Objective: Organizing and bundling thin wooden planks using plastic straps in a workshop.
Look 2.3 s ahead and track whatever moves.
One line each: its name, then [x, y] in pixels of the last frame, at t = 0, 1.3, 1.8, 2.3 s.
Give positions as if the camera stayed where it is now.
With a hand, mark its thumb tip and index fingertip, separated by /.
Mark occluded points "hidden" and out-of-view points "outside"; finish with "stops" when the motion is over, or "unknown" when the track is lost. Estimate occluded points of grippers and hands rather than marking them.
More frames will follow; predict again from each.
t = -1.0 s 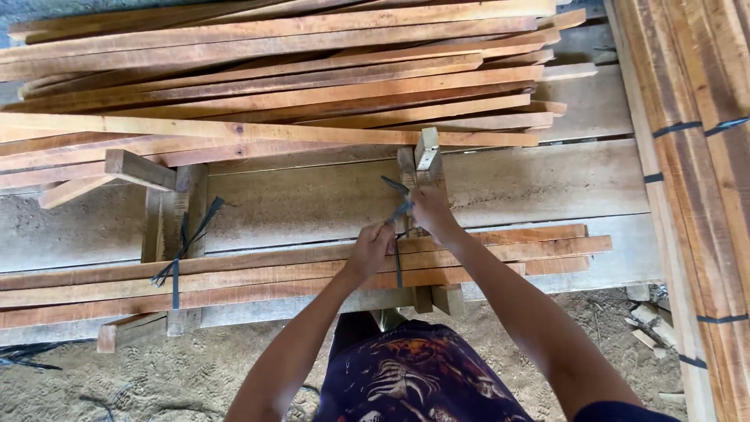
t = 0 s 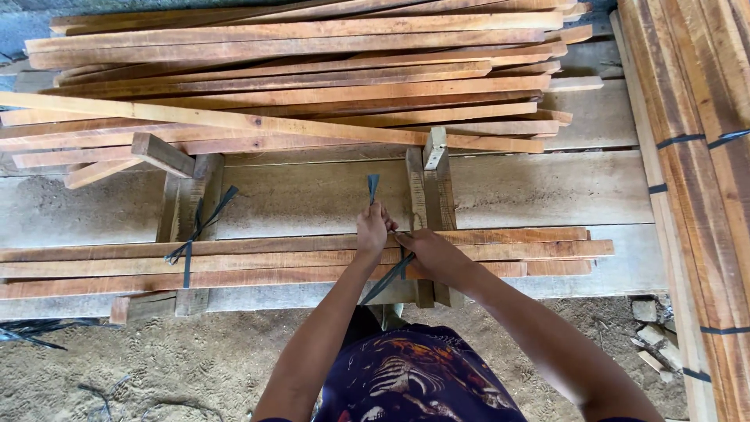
black plastic strap: [395, 238] [403, 231] [387, 217] [401, 227]
left hand: [379, 202]/[380, 217] [400, 228]/[400, 225] [410, 241]/[396, 233] [406, 235]/[400, 234]
right hand: [414, 262]/[399, 234] [427, 234]/[411, 218] [397, 213]/[386, 196] [410, 246]/[403, 229]

